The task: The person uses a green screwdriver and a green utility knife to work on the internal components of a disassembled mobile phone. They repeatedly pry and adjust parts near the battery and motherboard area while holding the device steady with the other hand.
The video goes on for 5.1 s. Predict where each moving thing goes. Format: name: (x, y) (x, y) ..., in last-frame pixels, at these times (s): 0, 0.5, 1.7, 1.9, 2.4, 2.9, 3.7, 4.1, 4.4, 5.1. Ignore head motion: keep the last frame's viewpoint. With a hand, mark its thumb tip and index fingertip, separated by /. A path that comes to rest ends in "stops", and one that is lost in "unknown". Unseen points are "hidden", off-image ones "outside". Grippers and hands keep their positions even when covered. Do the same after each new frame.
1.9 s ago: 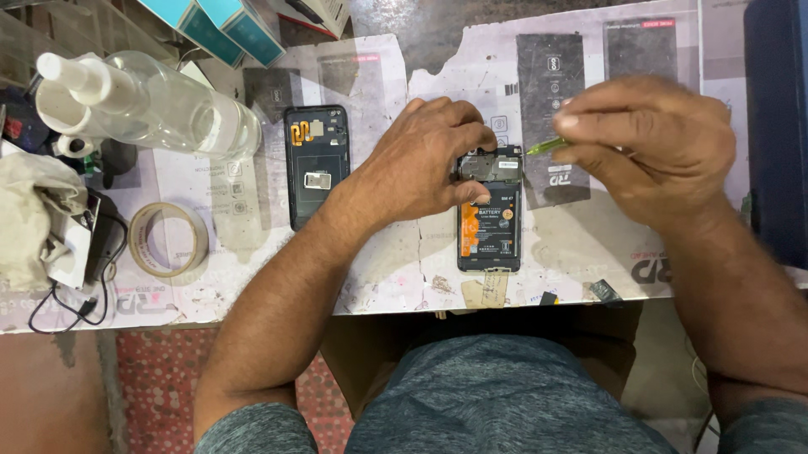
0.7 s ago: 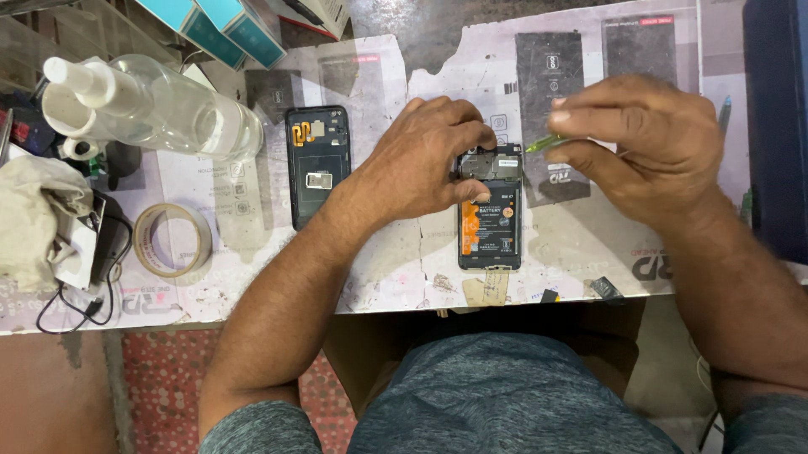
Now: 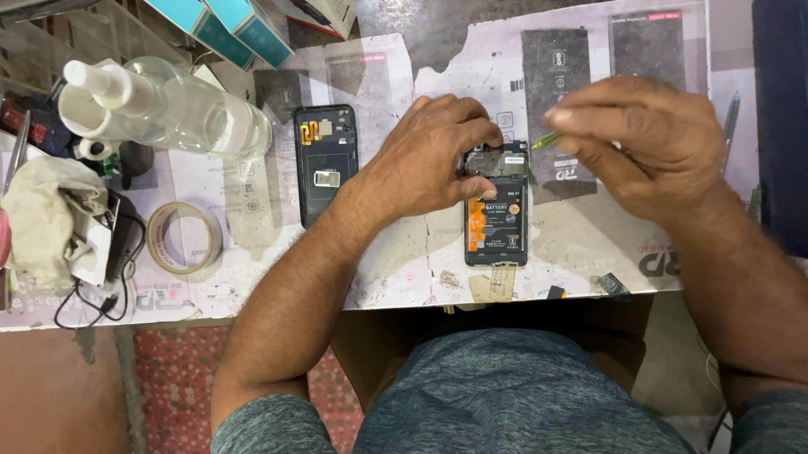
green precision screwdriver: (558, 136) (554, 145) (557, 147) (556, 145) (555, 144) (559, 135) (562, 137) (590, 112) (592, 118) (562, 140)
left hand: (489, 200)/(495, 143) (489, 200)/(494, 144) (492, 202)/(496, 145) (491, 202)/(495, 145) (491, 201)/(496, 143) (491, 201)/(496, 143) (514, 178)/(507, 160) (410, 152)/(402, 160) (328, 188)/(335, 186) (488, 169)/(482, 141)
right hand: (558, 143)/(558, 121) (555, 153)/(553, 130) (553, 154)/(550, 135) (551, 152)/(552, 129) (555, 149)/(554, 127) (560, 134)/(555, 118) (575, 138)/(585, 110) (627, 96)/(647, 71) (627, 90)/(628, 70) (562, 141)/(576, 105)

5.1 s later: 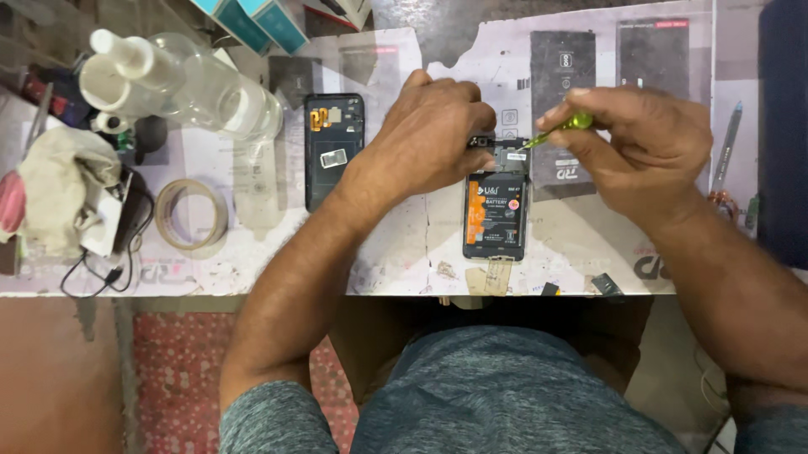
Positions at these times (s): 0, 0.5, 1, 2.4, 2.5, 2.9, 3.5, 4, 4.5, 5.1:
green precision screwdriver: (555, 132) (548, 124) (533, 165) (550, 197) (575, 170) (552, 170) (514, 193) (503, 195) (563, 164) (562, 155)
left hand: (485, 163)/(481, 136) (476, 160)/(467, 126) (475, 161)/(472, 130) (490, 153)/(484, 142) (488, 153)/(484, 142) (482, 132)/(488, 134) (471, 132)/(481, 111) (481, 149)/(488, 121) (481, 151)/(491, 129) (477, 173)/(485, 150)
right hand: (556, 134)/(569, 98) (531, 135)/(540, 112) (516, 169)/(522, 154) (540, 191)/(547, 186) (560, 161)/(574, 149) (540, 169)/(561, 157) (511, 197)/(519, 197) (503, 204)/(507, 210) (549, 153)/(565, 146) (555, 157)/(601, 115)

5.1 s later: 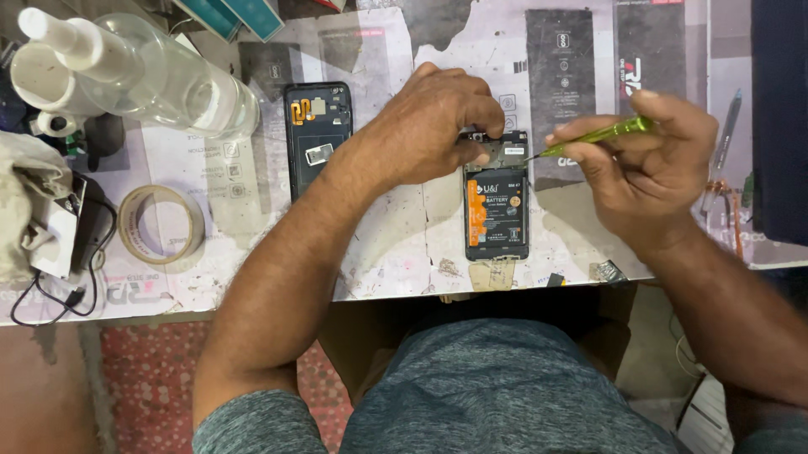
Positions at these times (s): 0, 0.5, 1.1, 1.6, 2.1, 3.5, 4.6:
green precision screwdriver: (588, 140) (583, 103) (587, 97) (541, 170) (504, 213) (520, 224) (588, 85)
left hand: (485, 162)/(493, 138) (475, 139)/(481, 126) (473, 119)/(479, 111) (470, 112)/(479, 109) (471, 124)/(476, 122) (470, 164)/(468, 133) (474, 157)/(479, 121)
right hand: (577, 142)/(637, 95) (573, 102)/(626, 48) (581, 94)/(630, 48) (529, 184)/(550, 155) (510, 222)/(500, 209) (514, 221)/(506, 208) (565, 102)/(630, 31)

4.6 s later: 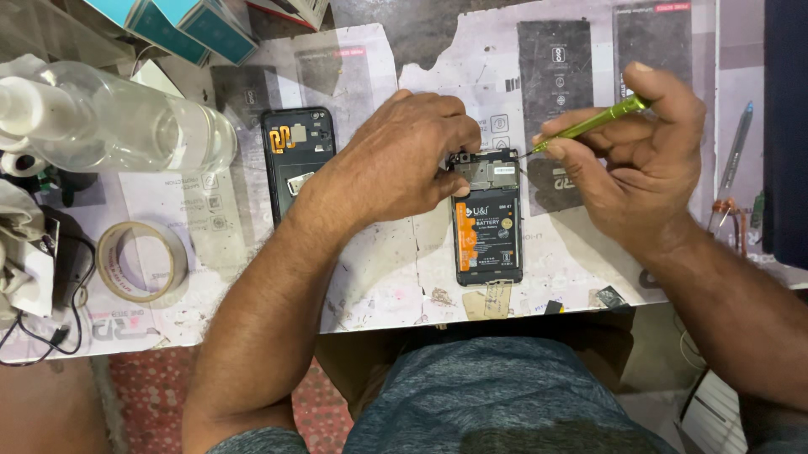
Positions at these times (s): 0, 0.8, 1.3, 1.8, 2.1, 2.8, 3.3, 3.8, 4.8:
green precision screwdriver: (585, 127) (546, 160) (549, 152) (559, 155) (555, 150) (557, 160) (592, 118) (588, 131) (586, 122)
left hand: (464, 192)/(469, 154) (461, 192)/(464, 156) (462, 186)/(466, 155) (463, 190)/(468, 155) (464, 187)/(467, 153) (464, 189)/(470, 153) (465, 188)/(470, 152) (457, 179)/(468, 153) (455, 180)/(473, 130)
right hand: (560, 140)/(630, 77) (531, 162)/(530, 138) (554, 168)/(549, 135) (565, 161)/(562, 143) (562, 157)/(559, 138) (550, 168)/(553, 139) (609, 109)/(622, 73) (614, 106)/(620, 81) (571, 133)/(558, 118)

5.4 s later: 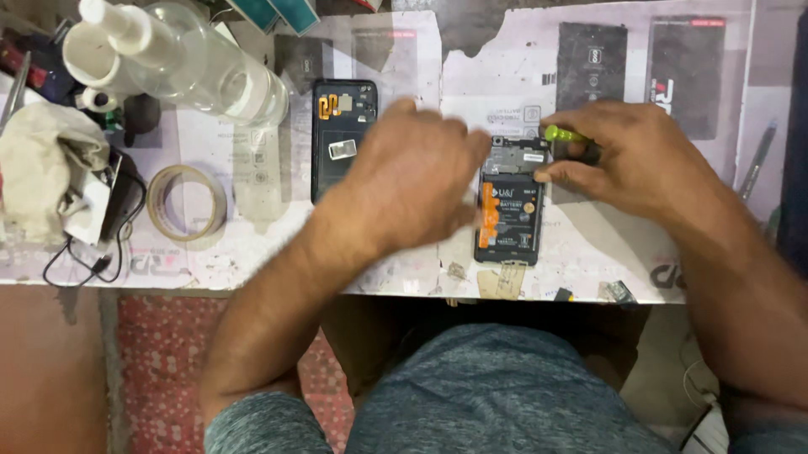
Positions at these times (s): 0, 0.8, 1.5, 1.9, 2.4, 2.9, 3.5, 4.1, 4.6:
green precision screwdriver: (561, 134) (630, 252) (602, 274) (613, 250) (631, 267) (632, 252) (575, 225) (562, 282) (557, 262)
left hand: (463, 212)/(454, 163) (474, 288)/(451, 309) (440, 316)/(414, 336) (444, 302)/(422, 325) (451, 293)/(433, 312) (450, 293)/(430, 315) (450, 290)/(432, 313) (473, 272)/(461, 289) (467, 272)/(452, 289)
right hand: (541, 180)/(547, 126) (621, 214)/(597, 227) (575, 247)/(544, 248) (586, 235)/(550, 232) (605, 263)/(569, 252) (609, 246)/(579, 232) (557, 220)/(551, 215) (549, 289)/(560, 274) (546, 270)/(557, 253)

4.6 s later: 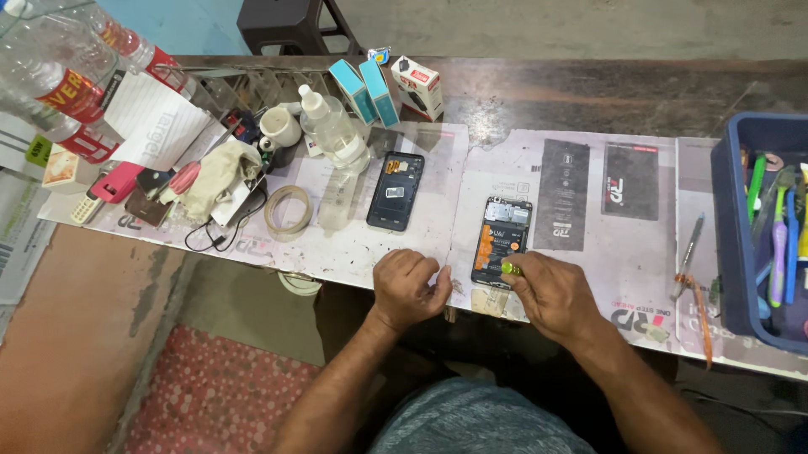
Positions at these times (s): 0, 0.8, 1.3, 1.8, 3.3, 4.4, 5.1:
green precision screwdriver: (510, 269) (503, 259) (536, 255) (490, 244) (562, 282) (491, 270) (513, 278)
left hand: (445, 266)/(432, 274) (437, 269)/(421, 281) (425, 284)/(407, 295) (417, 289)/(396, 296) (454, 292)/(438, 299) (440, 308)/(414, 293) (454, 310)/(427, 296)
right hand: (503, 275)/(510, 260) (491, 258)/(497, 247) (516, 234)/(520, 221) (466, 224)/(487, 220) (547, 245)/(561, 235) (482, 226)/(489, 227) (503, 240)/(510, 243)

